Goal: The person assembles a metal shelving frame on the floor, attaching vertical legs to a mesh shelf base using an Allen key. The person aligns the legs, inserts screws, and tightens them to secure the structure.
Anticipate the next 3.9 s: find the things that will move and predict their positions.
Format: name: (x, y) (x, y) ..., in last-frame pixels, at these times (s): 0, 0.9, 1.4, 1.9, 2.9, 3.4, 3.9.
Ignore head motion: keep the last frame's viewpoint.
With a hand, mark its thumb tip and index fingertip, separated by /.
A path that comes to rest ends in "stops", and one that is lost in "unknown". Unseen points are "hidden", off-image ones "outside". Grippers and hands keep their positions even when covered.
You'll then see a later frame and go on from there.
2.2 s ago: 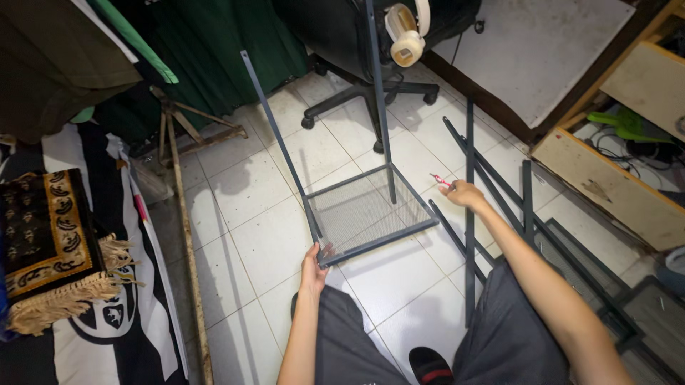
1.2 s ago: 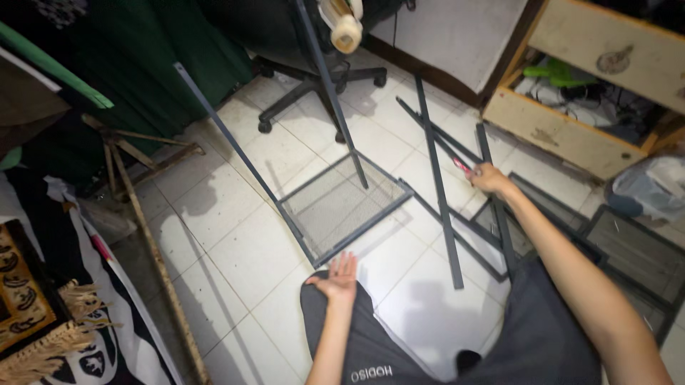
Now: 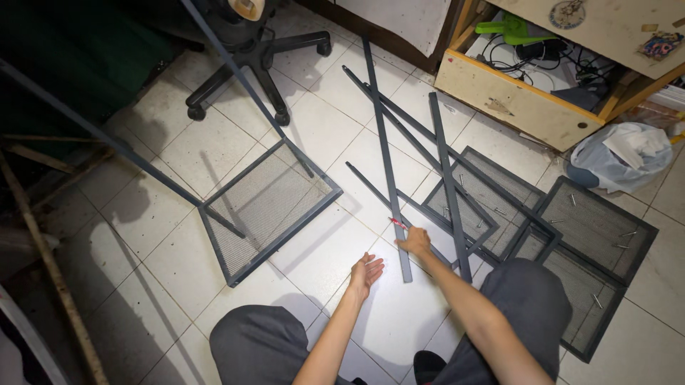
dark gray metal leg: (449, 187) (448, 184) (435, 182) (386, 166) (303, 178) (285, 178) (299, 161)
Allen key with red grip: (399, 225) (461, 213) (445, 208) (417, 210) (368, 252) (368, 259) (367, 266)
left hand: (366, 254)/(375, 256) (377, 265)/(377, 265) (400, 244)/(401, 243) (402, 186)/(393, 176) (316, 190)/(318, 178) (300, 191)/(301, 177) (323, 186)/(311, 173)
right hand: (396, 243)/(410, 238) (451, 230)/(464, 228) (435, 228)/(442, 228) (413, 234)/(420, 226) (378, 263)/(376, 264) (373, 250)/(374, 253) (350, 254)/(343, 232)

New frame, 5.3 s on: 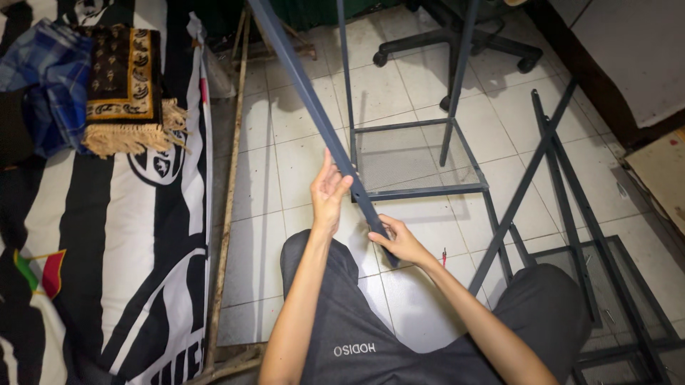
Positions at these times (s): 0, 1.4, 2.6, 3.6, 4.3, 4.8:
dark gray metal leg: (330, 137) (316, 145) (340, 141) (306, 137) (343, 127) (343, 140)
left hand: (353, 177)/(328, 147) (336, 177)/(341, 171) (346, 186)/(345, 171) (314, 161)/(329, 152) (352, 178)/(355, 170) (345, 158)/(347, 149)
right hand: (368, 236)/(367, 227) (349, 241)/(362, 237) (348, 237)/(349, 229) (353, 250)/(362, 239) (358, 244)/(358, 238) (364, 244)/(362, 237)

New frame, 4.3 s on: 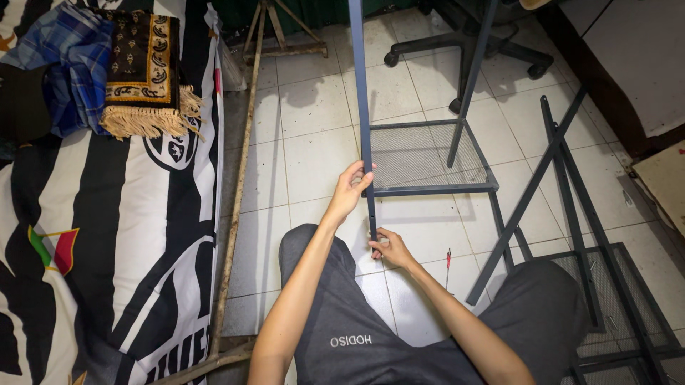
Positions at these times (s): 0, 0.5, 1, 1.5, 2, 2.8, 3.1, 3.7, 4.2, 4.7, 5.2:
mesh shelf with two attached legs: (425, 156) (425, 156) (425, 156) (425, 156) (425, 156) (425, 156) (425, 156) (425, 159) (425, 165) (425, 170) (423, 173)
dark gray metal leg: (364, 126) (365, 138) (377, 138) (384, 138) (379, 132) (362, 139) (361, 143) (353, 138) (346, 139) (349, 138) (353, 144)
left hand: (373, 175)/(375, 167) (368, 154)/(370, 146) (382, 148)/(367, 116) (388, 150)/(383, 126) (370, 130)/(396, 142) (377, 170)/(376, 153) (368, 177)/(364, 158) (364, 179)/(363, 166) (356, 178)/(356, 167) (360, 180)/(359, 170) (362, 191)/(360, 177)
right hand: (370, 243)/(370, 238) (378, 242)/(376, 235) (400, 235)/(379, 236) (409, 233)/(392, 231) (427, 241)/(436, 223) (385, 238)/(385, 228) (366, 237)/(368, 226) (441, 182)/(452, 184) (440, 193)/(450, 193) (441, 199)/(452, 197) (440, 209)/(459, 211)

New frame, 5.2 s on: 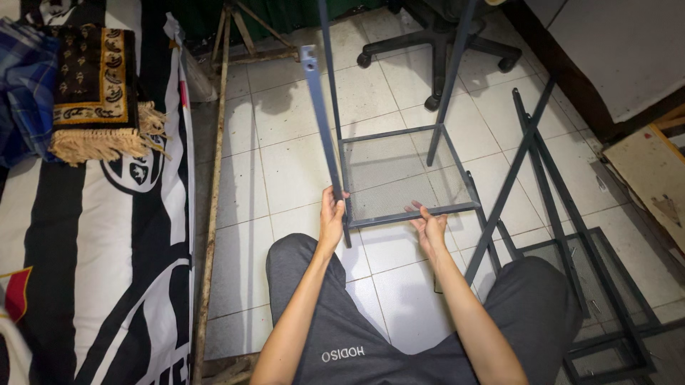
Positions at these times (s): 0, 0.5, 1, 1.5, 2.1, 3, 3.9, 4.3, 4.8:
dark gray metal leg: (329, 153) (319, 158) (330, 161) (341, 173) (344, 182) (350, 187) (349, 179) (352, 179) (346, 175)
left hand: (342, 201)/(339, 187) (339, 199)/(337, 189) (344, 204)/(342, 191) (347, 213)/(348, 199) (350, 218)/(350, 204) (359, 225)/(358, 211) (356, 219)/(354, 202) (356, 218)/(355, 202) (354, 214)/(350, 197)
right hand: (424, 210)/(443, 209) (423, 216)/(440, 209) (424, 217)/(439, 211) (423, 214)/(435, 206) (424, 210)/(436, 202) (422, 204)/(436, 198) (423, 204)/(430, 197) (422, 203)/(427, 197) (421, 196)/(424, 193)

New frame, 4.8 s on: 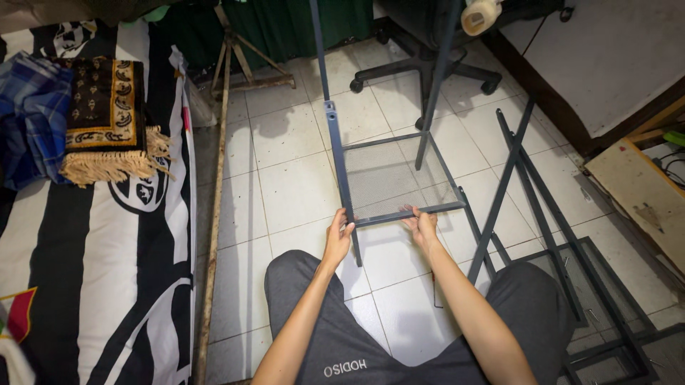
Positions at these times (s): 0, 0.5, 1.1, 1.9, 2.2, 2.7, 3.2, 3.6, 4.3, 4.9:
dark gray metal leg: (344, 187) (341, 184) (339, 184) (351, 187) (399, 185) (442, 182) (428, 172) (409, 161) (342, 118) (293, 150)
small silver screw: hidden hidden hidden hidden hidden hidden hidden (539, 226) (391, 199) (353, 221)
left hand: (353, 224)/(348, 208) (349, 217)/(345, 202) (347, 216)/(343, 201) (361, 217)/(359, 204) (407, 227)/(404, 212) (455, 234)/(456, 220) (455, 224)/(455, 212) (442, 203)/(437, 188) (367, 150)/(358, 135) (321, 181)/(322, 167)
right hand: (415, 208)/(418, 205) (415, 198)/(420, 195) (410, 189)/(410, 191) (442, 190)/(438, 205) (503, 232)/(495, 239) (545, 291)/(548, 286) (536, 282)/(534, 282) (534, 231)/(542, 229) (397, 208)/(397, 202) (354, 225)/(356, 221)

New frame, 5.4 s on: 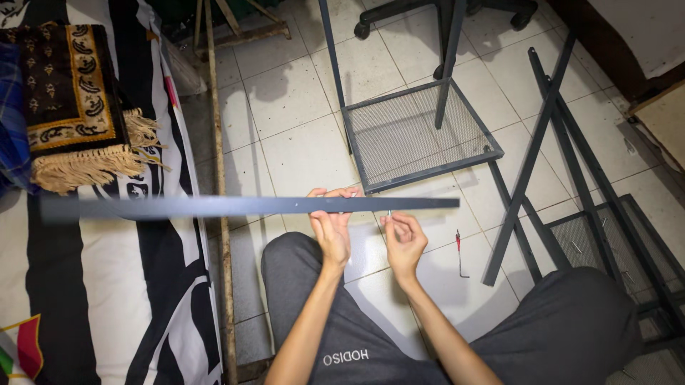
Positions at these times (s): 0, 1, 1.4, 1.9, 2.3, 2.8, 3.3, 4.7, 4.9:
dark gray metal leg: (273, 205) (287, 215) (281, 211) (286, 211) (287, 208) (287, 207) (286, 195) (284, 173) (283, 172)
small silver screw: (390, 215) (386, 225) (377, 215) (375, 209) (374, 206) (372, 205) (374, 204) hidden hidden
left hand: (317, 208)/(325, 188) (324, 212)/(326, 206) (327, 206)/(327, 200) (325, 206)/(326, 199) (319, 205)/(320, 198) (317, 203)/(318, 196) (317, 191)/(320, 189) (327, 179)/(327, 176) (327, 178)/(328, 176)
right hand: (387, 220)/(391, 217) (391, 225)/(389, 223) (375, 218)/(379, 215) (373, 212)/(377, 209) (372, 210)/(376, 207) (370, 208)/(374, 207) (373, 204)/(374, 206) (371, 203)/(368, 213) (371, 202)/(366, 213)

